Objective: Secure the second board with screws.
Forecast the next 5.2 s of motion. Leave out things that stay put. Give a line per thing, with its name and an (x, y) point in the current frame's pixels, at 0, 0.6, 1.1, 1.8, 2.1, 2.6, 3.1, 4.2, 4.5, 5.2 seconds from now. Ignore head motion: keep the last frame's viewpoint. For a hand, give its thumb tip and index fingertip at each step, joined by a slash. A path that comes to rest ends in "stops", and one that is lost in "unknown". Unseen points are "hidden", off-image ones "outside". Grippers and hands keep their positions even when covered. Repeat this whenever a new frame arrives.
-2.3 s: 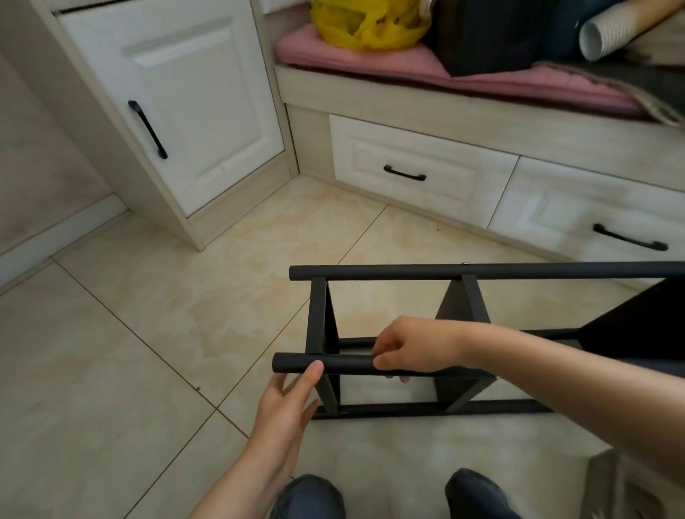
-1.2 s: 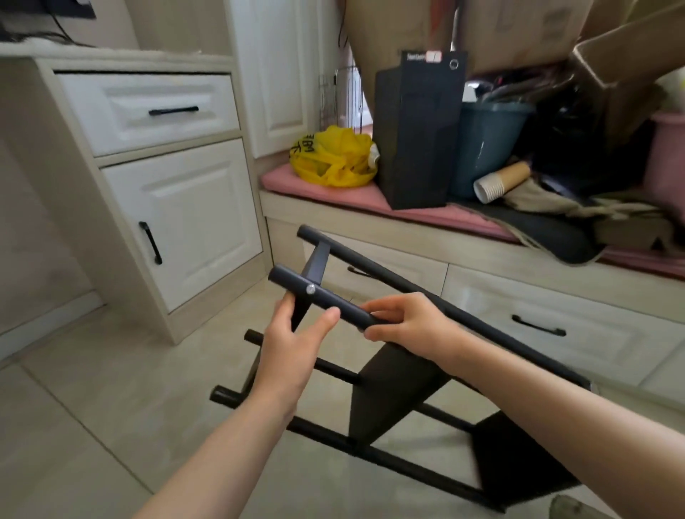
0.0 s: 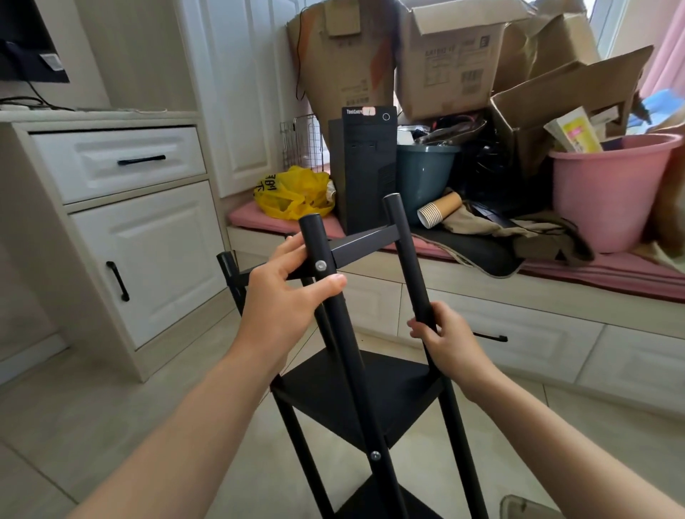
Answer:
black three-tier shelf rack: (359, 391) (349, 350) (347, 361) (318, 378) (311, 383) (322, 378) (321, 372) (362, 378) (353, 387) (365, 383)
left hand: (341, 276)/(327, 239) (314, 282)/(309, 236) (300, 294)/(295, 249) (236, 317)/(226, 299) (227, 322)/(220, 311) (306, 396)/(307, 362) (316, 370)/(318, 356) (253, 295)/(256, 288) (255, 316)/(252, 307) (253, 310)/(256, 300)
right hand: (412, 322)/(414, 316) (392, 332)/(398, 325) (387, 366)/(390, 353) (322, 416)/(319, 395) (309, 426)/(307, 404) (369, 337)/(369, 333) (389, 284)/(398, 276) (434, 355)/(436, 343) (421, 376)/(426, 369) (439, 364)/(441, 347)

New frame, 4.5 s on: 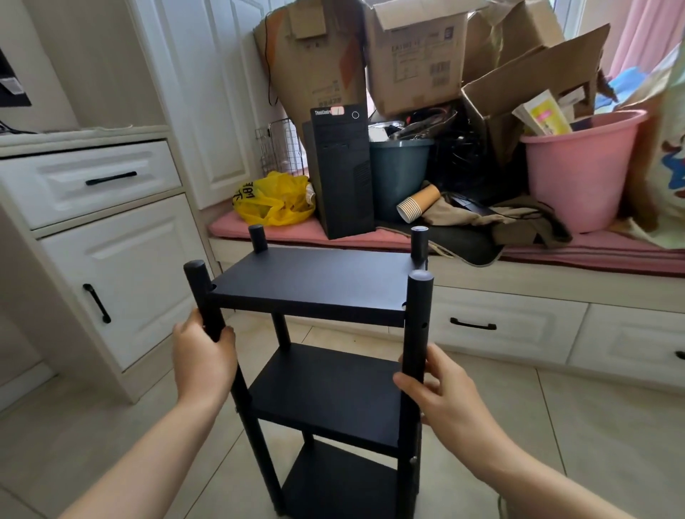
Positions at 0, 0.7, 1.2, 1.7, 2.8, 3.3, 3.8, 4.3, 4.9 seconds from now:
black three-tier shelf rack: (326, 391) (339, 386) (350, 381) (342, 386) (332, 380) (336, 381) (335, 386) (332, 380) (363, 387)
left hand: (225, 328)/(221, 318) (221, 322)/(224, 311) (246, 324)/(250, 316) (248, 330)/(252, 321) (236, 322)/(252, 322) (236, 327)/(256, 325) (245, 295)/(264, 311) (255, 304)/(268, 321) (353, 325)/(366, 325)
right hand: (393, 374)/(397, 366) (412, 360)/(413, 343) (431, 336)/(443, 364) (297, 306)/(290, 320) (265, 304)/(269, 308) (264, 310)/(266, 315) (241, 407)/(249, 374) (255, 412)/(256, 402) (364, 423)/(362, 403)

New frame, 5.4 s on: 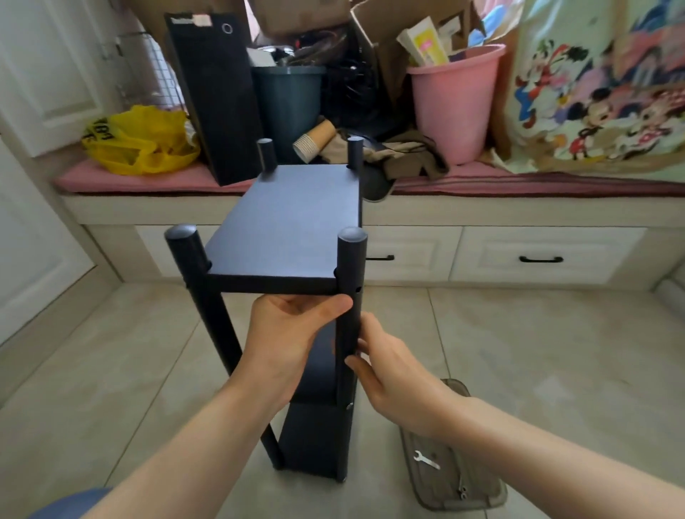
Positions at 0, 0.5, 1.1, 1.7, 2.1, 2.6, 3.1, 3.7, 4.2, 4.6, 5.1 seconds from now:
black three-tier shelf rack: (305, 337) (309, 331) (312, 320) (345, 300) (346, 306) (337, 318) (324, 331) (329, 322) stops
long silver screw: hidden (438, 434) hidden hidden hidden hidden (400, 392) (417, 294) (417, 289) (413, 294) (407, 281)
left hand: (349, 302)/(346, 280) (355, 303)/(351, 278) (358, 300)/(352, 282) (389, 299)/(381, 272) (391, 299)/(385, 270) (390, 296)/(381, 271) (404, 292)/(375, 267) (375, 296)/(361, 267) (370, 295)/(361, 266) (368, 295)/(361, 268) (375, 292)/(367, 268)
right hand: (348, 355)/(334, 324) (400, 397)/(393, 391) (439, 462)/(442, 456) (439, 441)/(435, 432) (441, 453)/(434, 447) (440, 423)/(440, 425) (405, 396)/(408, 393) (422, 315)/(438, 304) (426, 304)/(440, 300) (415, 309)/(435, 307) (399, 289)/(418, 288)

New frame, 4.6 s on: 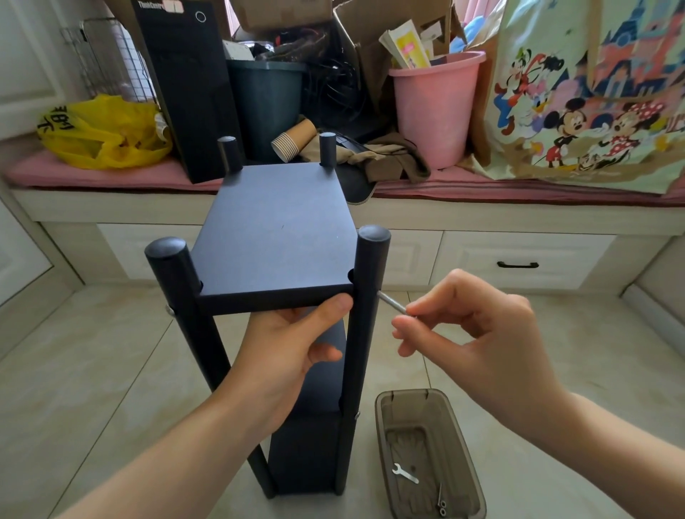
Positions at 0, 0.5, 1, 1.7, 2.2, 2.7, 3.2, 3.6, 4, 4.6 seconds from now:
black three-tier shelf rack: (294, 337) (298, 332) (293, 331) (293, 331) (293, 329) (291, 330) (296, 334) (288, 329) (280, 325) (267, 330)
long silver screw: (393, 304) (386, 290) (387, 290) (387, 291) (388, 293) (387, 292) (397, 294) hidden hidden hidden
left hand: (343, 304)/(338, 273) (351, 301)/(344, 274) (349, 304)/(339, 278) (346, 298)/(337, 274) (346, 298)/(338, 278) (346, 296)/(341, 277) (354, 300)/(352, 280) (342, 291)/(342, 268) (326, 289)/(327, 262) (361, 292)/(314, 253)
right hand: (395, 320)/(417, 318) (378, 298)/(398, 297) (382, 301)/(394, 290) (387, 304)/(390, 294) (395, 299)/(391, 293) (389, 298)/(392, 302) (403, 279)/(391, 270) (384, 293)/(374, 261) (359, 289)/(341, 248) (351, 288)/(333, 261)

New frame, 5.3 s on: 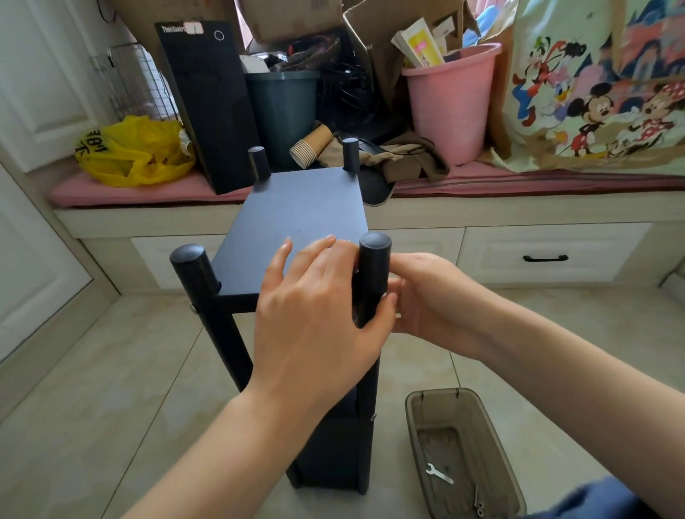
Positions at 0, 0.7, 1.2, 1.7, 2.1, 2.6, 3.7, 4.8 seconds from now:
black three-tier shelf rack: (310, 332) (312, 329) (319, 329) (332, 324) (335, 314) (342, 308) (348, 309) (315, 328)
long silver screw: hidden hidden (381, 294) (379, 294) (391, 292) (392, 290) (400, 283) hidden
small silver nut: hidden (480, 504) (480, 504) (480, 504) hidden hidden (438, 447) hidden
left hand: (380, 293)/(350, 267) (385, 291)/(356, 259) (378, 285)/(347, 258) (381, 282)/(347, 259) (391, 281)/(361, 256) (393, 279)/(361, 261) (404, 271)/(377, 252) (370, 255)/(358, 233)
right hand: (362, 256)/(345, 275) (383, 265)/(360, 271) (435, 369)/(431, 379) (473, 497)/(472, 493) (472, 494)/(459, 470) (474, 482)/(469, 483) (440, 449)/(440, 456) (370, 316)/(367, 333)

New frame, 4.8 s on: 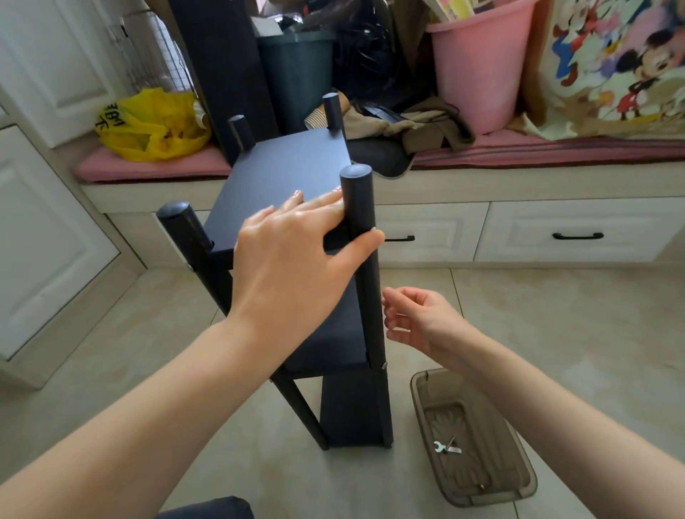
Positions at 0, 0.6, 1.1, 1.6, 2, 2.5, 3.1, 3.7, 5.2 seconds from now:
black three-tier shelf rack: (319, 300) (223, 312) (188, 325) (220, 340) (231, 358) (234, 362) (243, 359) (254, 356) (246, 356)
long silver screw: hidden hidden hidden (129, 399) (160, 449) (170, 463) (174, 471) (179, 477) (180, 476)
left hand: (376, 224)/(365, 200) (178, 219)/(184, 212) (87, 308)/(95, 306) (127, 401)/(134, 385) (158, 451)/(163, 437) (171, 469)/(167, 448) (178, 478)/(174, 421) (186, 476)/(189, 425) (189, 476)/(190, 425)
right hand: (380, 290)/(377, 307) (259, 268)/(265, 285) (191, 296)/(203, 301) (197, 355)/(210, 354) (206, 393)/(222, 389) (213, 405)/(230, 402) (219, 416)/(237, 417) (222, 415)/(232, 416) (191, 450)/(191, 453)

